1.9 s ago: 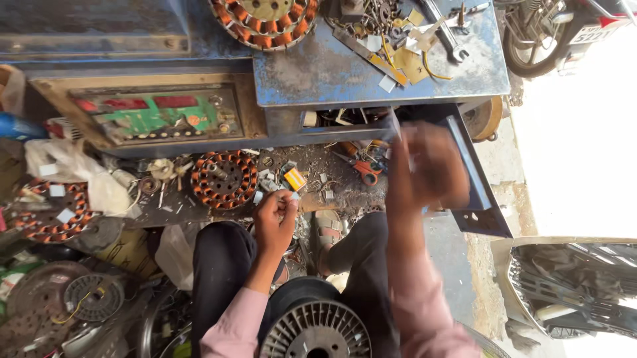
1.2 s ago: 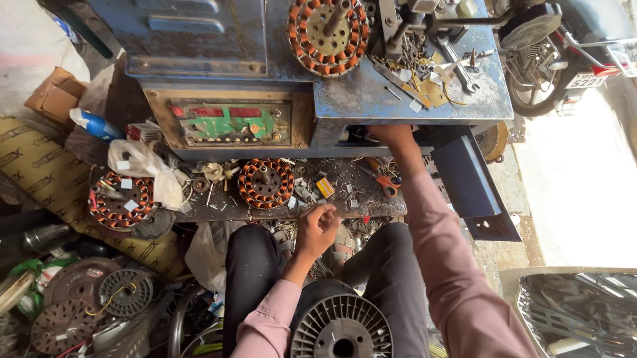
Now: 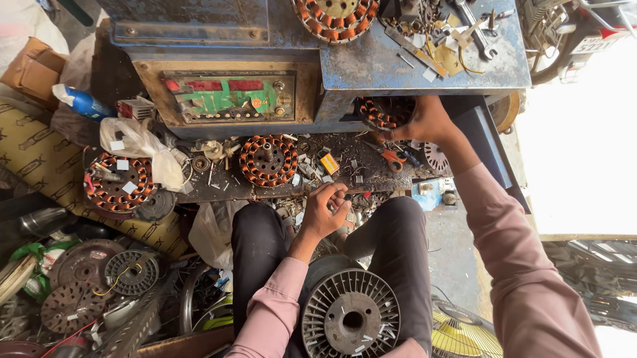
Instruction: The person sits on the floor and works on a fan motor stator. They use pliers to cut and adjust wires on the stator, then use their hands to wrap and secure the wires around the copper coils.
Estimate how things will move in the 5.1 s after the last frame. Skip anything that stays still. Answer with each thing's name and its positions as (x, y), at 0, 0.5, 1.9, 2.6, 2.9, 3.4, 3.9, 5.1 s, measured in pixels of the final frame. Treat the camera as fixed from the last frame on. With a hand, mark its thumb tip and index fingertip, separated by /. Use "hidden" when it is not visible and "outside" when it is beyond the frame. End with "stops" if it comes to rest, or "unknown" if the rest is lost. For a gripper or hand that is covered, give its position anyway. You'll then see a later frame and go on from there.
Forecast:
copper-wound stator with pale hub: (386, 112) (382, 114) (336, 146) (340, 148) (346, 144) stops
blue-handled screwdriver: (408, 157) (408, 157) (408, 157) (408, 157) (408, 157) (408, 157) (408, 157) (398, 208)
left hand: (348, 202)/(347, 190) (351, 196)/(350, 182) (209, 244)/(198, 231) (327, 169)/(323, 157) (329, 165)/(327, 151) (342, 168)/(340, 154) (343, 168)/(348, 162) (341, 172)/(347, 164)
right hand: (383, 138)/(390, 85) (394, 136)/(383, 107) (329, 167)/(347, 125) (365, 158)/(370, 149) (346, 167)/(351, 157) (355, 164)/(359, 158) (372, 162)/(368, 154) (399, 186)/(404, 184)

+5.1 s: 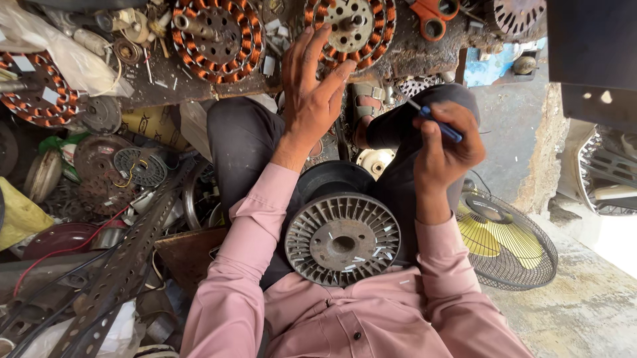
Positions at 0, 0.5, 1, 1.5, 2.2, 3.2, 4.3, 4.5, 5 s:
copper-wound stator with pale hub: (350, 26) (346, 26) (347, 26) (347, 25) (349, 26) (349, 29) (337, 21) (346, 23) (346, 23)
blue-handled screwdriver: (430, 117) (406, 114) (401, 116) (400, 117) (398, 119) (394, 117) (468, 86) (467, 35) (417, 20)
left hand: (344, 75)/(352, 64) (341, 75)/(351, 64) (344, 71)/(347, 61) (345, 71)/(349, 63) (345, 71)/(349, 62) (344, 71)/(349, 64) (335, 71)/(329, 45) (319, 68)/(305, 33) (339, 71)/(319, 35)
right hand: (427, 116)/(437, 111) (395, 112)/(410, 111) (383, 113)/(401, 110) (380, 113)/(399, 111) (378, 114)/(398, 111) (378, 107)/(395, 108) (431, 64)/(436, 64) (460, 27)/(468, 22) (398, 54)/(392, 46)

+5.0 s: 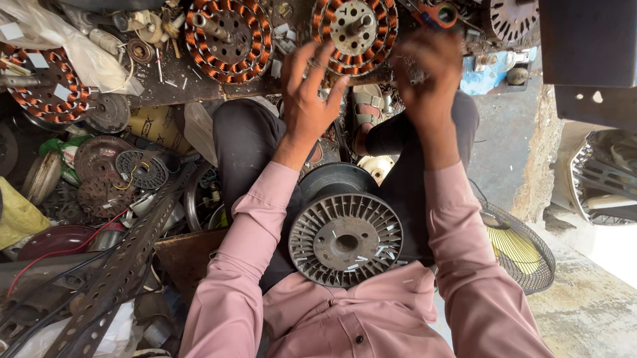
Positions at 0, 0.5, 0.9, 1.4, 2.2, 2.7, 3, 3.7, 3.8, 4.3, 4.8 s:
copper-wound stator with pale hub: (354, 29) (354, 29) (353, 29) (354, 32) (347, 95) (327, 297) (318, 293) (319, 273) (315, 270) (307, 274) (313, 264)
blue metal cabinet door: (591, 56) (591, 56) (591, 56) (591, 56) (591, 56) (449, 26) (406, 19) hidden hidden hidden hidden
left hand: (346, 76)/(330, 41) (348, 76)/(335, 45) (328, 67)/(322, 38) (328, 65)/(330, 38) (352, 94)/(353, 75) (338, 290)/(332, 279) (331, 289)/(326, 277) (316, 298)/(310, 294) (316, 295)/(313, 292) (313, 307)/(309, 302) (291, 247)/(283, 231)
right hand: (402, 60)/(397, 52) (383, 71)/(386, 57) (358, 72)/(361, 55) (370, 60)/(375, 51) (513, 166)/(529, 161) (400, 69)/(409, 45) (313, 3)/outside (344, 286)/(343, 283) (338, 285)/(338, 281) (326, 282)/(327, 280) (367, 245)/(365, 239)

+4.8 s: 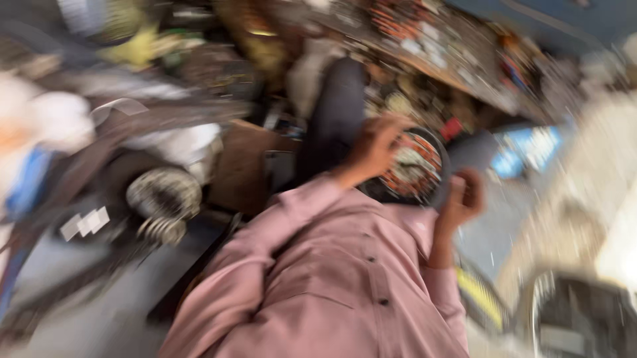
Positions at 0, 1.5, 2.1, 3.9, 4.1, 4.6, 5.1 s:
copper-wound stator with pale hub: (410, 164) (411, 167) (409, 168) (414, 182) (427, 170) (416, 180) (416, 180)
orange-handled scissors: (543, 58) (543, 58) (543, 58) hidden hidden hidden (531, 73)
long white insulation strip: hidden hidden (587, 51) hidden (544, 103) (459, 110) (408, 125)
left hand: (403, 141)/(407, 124) (411, 146)/(405, 126) (403, 142)/(399, 125) (435, 137)/(428, 130) (443, 132)/(441, 117) (472, 165)/(482, 146) (390, 97)/(391, 102)
right hand: (454, 176)/(455, 170) (517, 75)/(529, 64) (569, 45)/(600, 18) (560, 62)/(553, 70) (561, 112)/(552, 120) (475, 162)/(485, 155) (563, 68)/(565, 64)

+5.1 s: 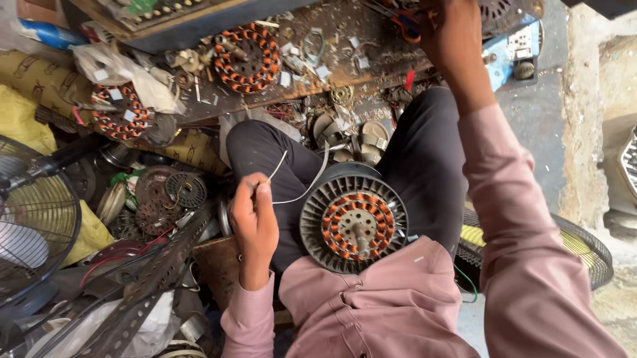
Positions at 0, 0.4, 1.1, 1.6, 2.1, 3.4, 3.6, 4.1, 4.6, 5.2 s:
orange-handled scissors: (408, 24) outside (437, 212) (348, 318) (353, 319) (346, 309) (343, 308) (347, 304) (345, 302) (352, 296)
long white insulation strip: (302, 195) (302, 184) (294, 230) (294, 292) (314, 297) (284, 256) (294, 267) (294, 270) (300, 273) (305, 272)
left hand: (264, 185)/(271, 185) (251, 180)/(258, 179) (283, 243)/(288, 241) (319, 304)/(322, 300) (323, 304)/(324, 298) (305, 278)/(304, 277) (316, 289)/(314, 287) (312, 287)/(312, 285) (319, 287)/(316, 283) (318, 284)/(318, 284)
right hand: (426, 17)/(423, 13) (397, 18)/(390, 14) (432, 217)/(435, 199) (353, 342)/(341, 312) (359, 338)/(341, 314) (354, 327)/(345, 308) (348, 325)/(341, 308) (349, 319)/(340, 299) (348, 323)/(340, 302) (357, 317)/(351, 308)

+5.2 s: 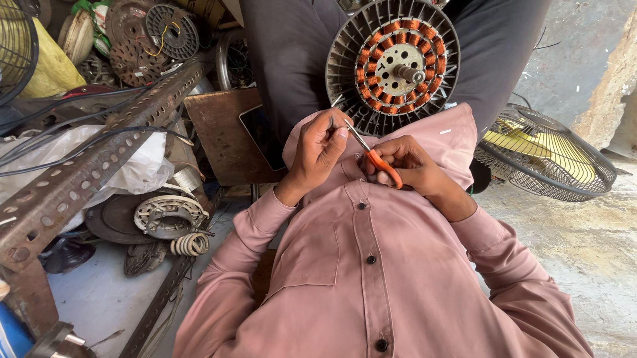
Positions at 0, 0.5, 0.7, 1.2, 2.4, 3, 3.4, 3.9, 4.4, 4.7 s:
orange-handled scissors: (375, 158) (379, 156) (389, 148) (366, 160) (368, 155) (387, 144) (368, 155) stops
long white insulation strip: (330, 117) (330, 117) (315, 59) (321, 99) (325, 111) (316, 59) (324, 92) (325, 107) (324, 95) (329, 110)
left hand: (345, 130)/(342, 136) (342, 131)/(337, 137) (339, 110)/(336, 105) (341, 122)/(338, 124) (341, 125)/(334, 129) (340, 111)/(336, 110) (339, 120)/(337, 120) (344, 122)/(341, 121) (345, 123)/(342, 124) (346, 127)/(342, 134)
right hand: (376, 181)/(370, 173) (390, 175)/(374, 167) (408, 165)/(382, 165) (367, 181)/(362, 163) (370, 178)/(365, 173) (401, 165)/(380, 161) (371, 175)/(367, 161) (369, 170)/(365, 156) (370, 174)/(363, 157) (370, 177)/(364, 167)

